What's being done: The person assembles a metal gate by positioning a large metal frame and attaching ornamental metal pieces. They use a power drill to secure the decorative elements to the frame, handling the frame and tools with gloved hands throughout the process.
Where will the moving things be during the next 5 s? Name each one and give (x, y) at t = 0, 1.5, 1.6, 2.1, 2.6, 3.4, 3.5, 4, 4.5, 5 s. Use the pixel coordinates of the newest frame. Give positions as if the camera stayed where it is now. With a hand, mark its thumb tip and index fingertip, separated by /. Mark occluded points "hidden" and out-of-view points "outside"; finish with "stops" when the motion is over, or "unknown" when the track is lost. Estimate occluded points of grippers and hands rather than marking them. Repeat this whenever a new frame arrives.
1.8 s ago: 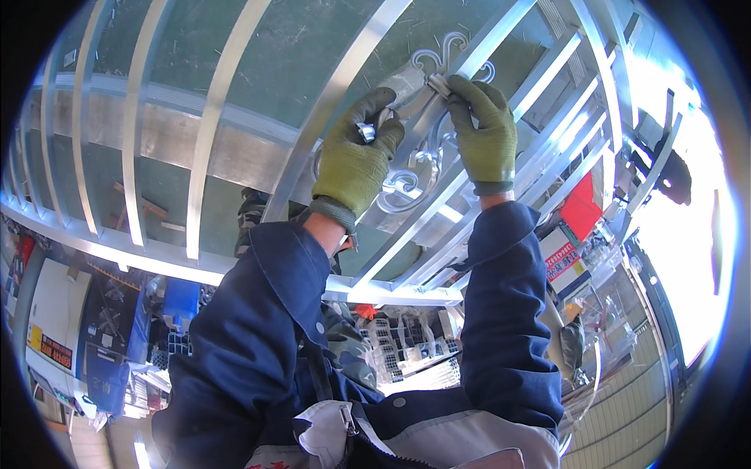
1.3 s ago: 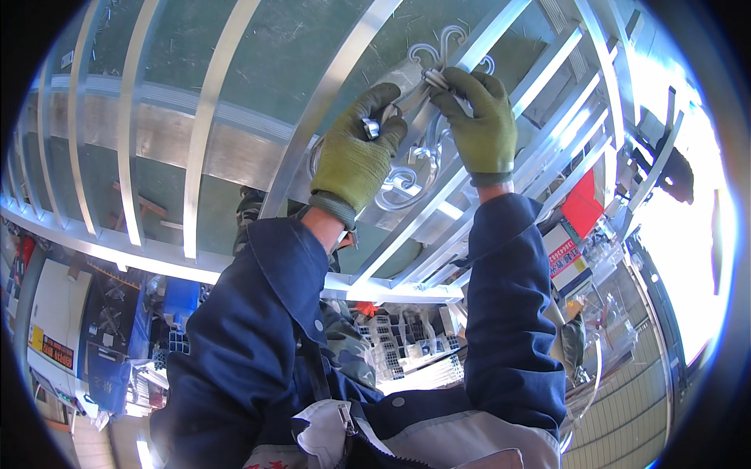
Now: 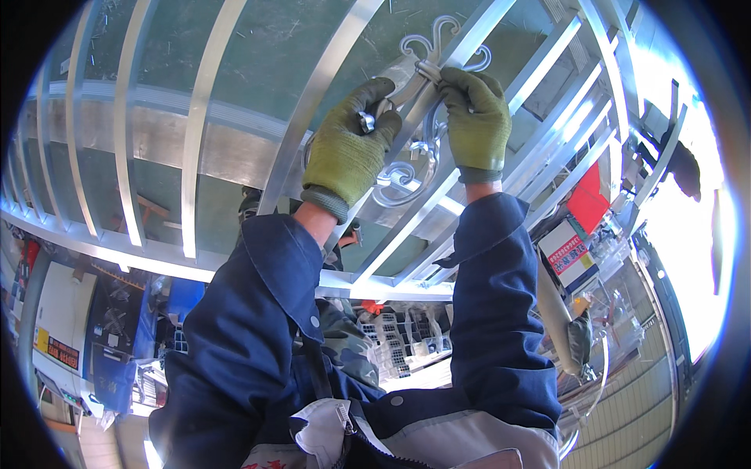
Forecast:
small chrome ornament clip: (428, 72) (447, 81) (447, 81) (447, 81) (447, 81) (447, 81) (447, 81) hidden hidden hidden
small chrome ornament clip: (367, 121) (278, 225) (271, 247) (194, 323) (80, 369) hidden hidden hidden hidden hidden
small chrome ornament clip: hidden (231, 198) (222, 226) (172, 295) (77, 337) (9, 245) hidden hidden hidden hidden
left hand: (398, 120)/(390, 89) (277, 182)/(275, 160) (266, 208)/(265, 186) (187, 286)/(187, 270) (70, 332)/(75, 321) unknown
right hand: (447, 89)/(447, 74) (501, 115)/(488, 98) (457, 157)/(447, 136) (201, 323)/(198, 297) (92, 364)/(81, 342) unknown

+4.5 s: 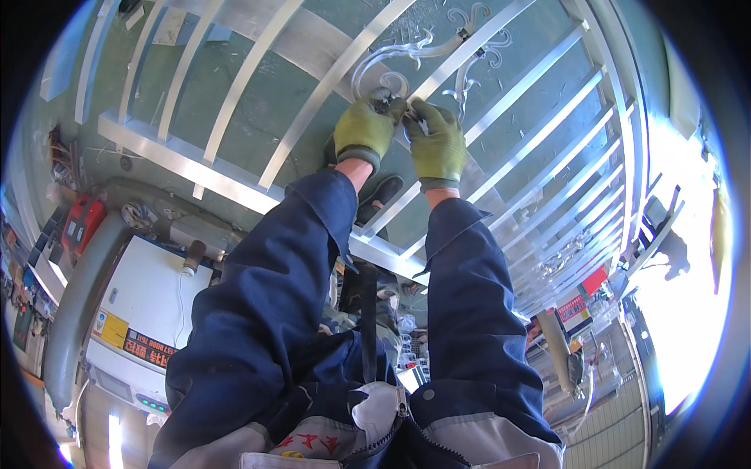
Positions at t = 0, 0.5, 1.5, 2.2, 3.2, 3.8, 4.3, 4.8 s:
small chrome ornament clip: (407, 113) (407, 112) (418, 95) stops
small chrome ornament clip: (380, 103) (378, 101) (367, 101) (410, 105) (462, 39) (459, 38) (467, 38) (465, 47)
left hand: (401, 103)/(386, 95) (393, 105)/(382, 98) (386, 102)/(386, 98) (393, 103)/(423, 104) (326, 144)/(333, 141) (357, 162)/(348, 158) (369, 160)/(364, 161) (364, 159)/(357, 161)
right hand: (410, 118)/(417, 103) (419, 127)/(428, 117) (422, 138)/(431, 120) (419, 130)/(421, 110) (474, 49)/(472, 39) (472, 46)/(474, 40) (475, 42)/(473, 33) (465, 43)/(464, 37)

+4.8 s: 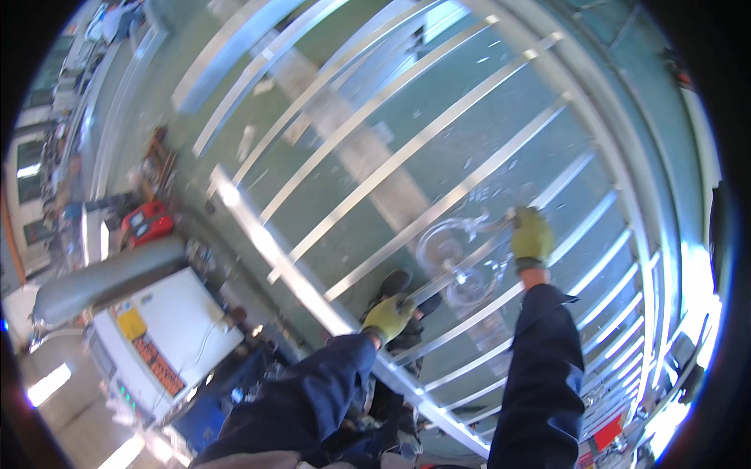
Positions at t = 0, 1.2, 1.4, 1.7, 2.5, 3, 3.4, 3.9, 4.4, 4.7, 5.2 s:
large aluminium gate frame: (546, 299) (546, 299) (546, 299) (546, 299) (546, 299) (546, 299) (546, 299) (546, 299) (546, 299) (559, 261) (559, 242)
loose square aluminium tube: (268, 56) (268, 56) (268, 56) (268, 56) (268, 56) (268, 56) (268, 56) (290, 22) (313, 6) outside outside
small chrome ornament clip: (513, 218) (517, 217) (532, 203) stops
left hand: (412, 301)/(406, 300) (402, 296)/(394, 296) (402, 286)/(394, 285) (407, 279)/(400, 276) (415, 272)/(404, 270) (413, 270)/(399, 269) (365, 251)/(357, 237) (233, 124)/(221, 110) (259, 102)/(246, 82) (271, 75)/(255, 50) (310, 39)/(297, 19)
right hand: (514, 213)/(514, 208) (519, 237)/(524, 221) (514, 279)/(523, 262) (496, 310)/(505, 295) (473, 323)/(481, 310) (459, 339)/(466, 327) (409, 331)/(413, 316) (347, 227)/(372, 217) (428, 138)/(441, 150) (460, 116)/(458, 123) (458, 106)/(453, 114)

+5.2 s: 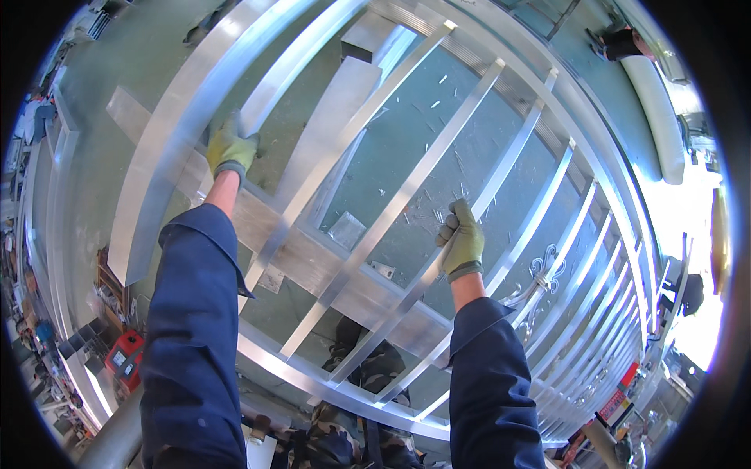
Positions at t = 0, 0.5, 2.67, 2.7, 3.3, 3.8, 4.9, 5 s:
large aluminium gate frame: (563, 293) (562, 301) (545, 320) (538, 312) (567, 308) (562, 318) (550, 325) (549, 324)
loose square aluminium tube: (293, 63) (323, 97) (318, 168) stops
left hand: (258, 135)/(235, 109) (299, 149)/(278, 126) (208, 330)/(221, 325) (209, 331)/(221, 325) (207, 329)/(223, 321) (222, 333)/(228, 326) (243, 328)/(245, 321) (243, 328)/(246, 321)
right hand: (461, 202)/(455, 212) (459, 208)/(452, 219) (450, 241)/(426, 247) (448, 242)/(423, 249) (444, 244)/(422, 256) (441, 246)/(421, 260) (447, 235)/(427, 245) (448, 236)/(432, 247)

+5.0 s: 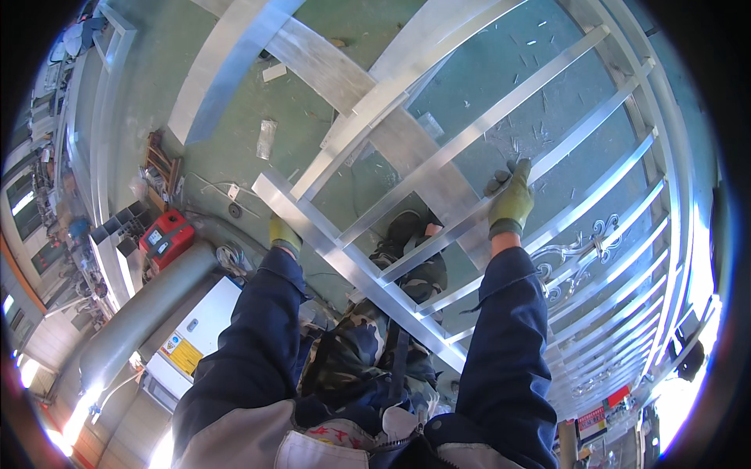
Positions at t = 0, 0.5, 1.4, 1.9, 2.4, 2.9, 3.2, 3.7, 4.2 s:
large aluminium gate frame: (581, 293) (583, 307) (593, 360) stops
left hand: (295, 206)/(299, 200) (277, 202)/(292, 205) (374, 237)/(369, 234) (444, 325)/(436, 318) (485, 352)/(480, 343) (495, 371)/(489, 368) (498, 402)/(496, 394) (482, 416)/(480, 408) (491, 418)/(488, 413)
right hand: (528, 159)/(509, 165) (505, 181)/(512, 184) (448, 372)/(447, 359) (434, 390)/(429, 383) (376, 392)/(372, 390) (405, 410)/(402, 405) (426, 426)/(425, 420) (438, 417)/(435, 411) (471, 419)/(470, 412)

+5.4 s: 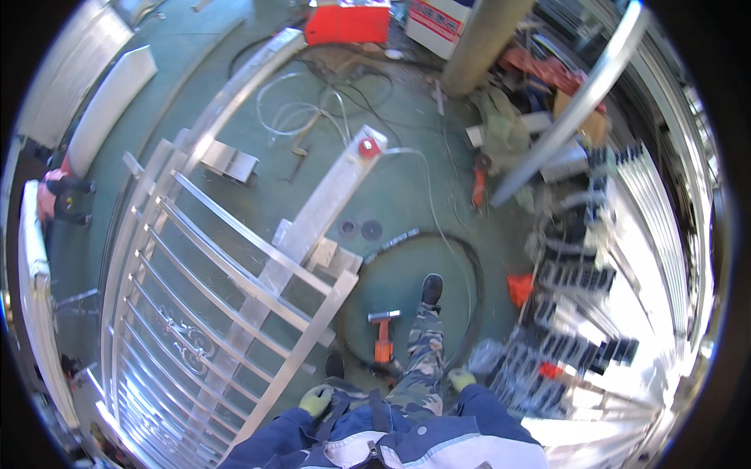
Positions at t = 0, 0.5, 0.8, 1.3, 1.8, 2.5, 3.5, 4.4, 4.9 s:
grey corded power drill: hidden (368, 67) (368, 67) (368, 67) (368, 67) hidden outside hidden outside
left hand: (330, 390)/(330, 389) (382, 310)/(383, 311) (379, 264)/(381, 264) (392, 213)/(394, 217) (475, 208)/(481, 220) (512, 152)/(528, 168) (467, 221)/(469, 226) (492, 367)/(481, 360) outside/(406, 448)
right hand: (446, 372)/(446, 375) (506, 272)/(503, 273) (508, 220)/(505, 223) (491, 134)/(491, 138) (436, 93)/(436, 94) (394, 96)/(395, 98) outside unknown

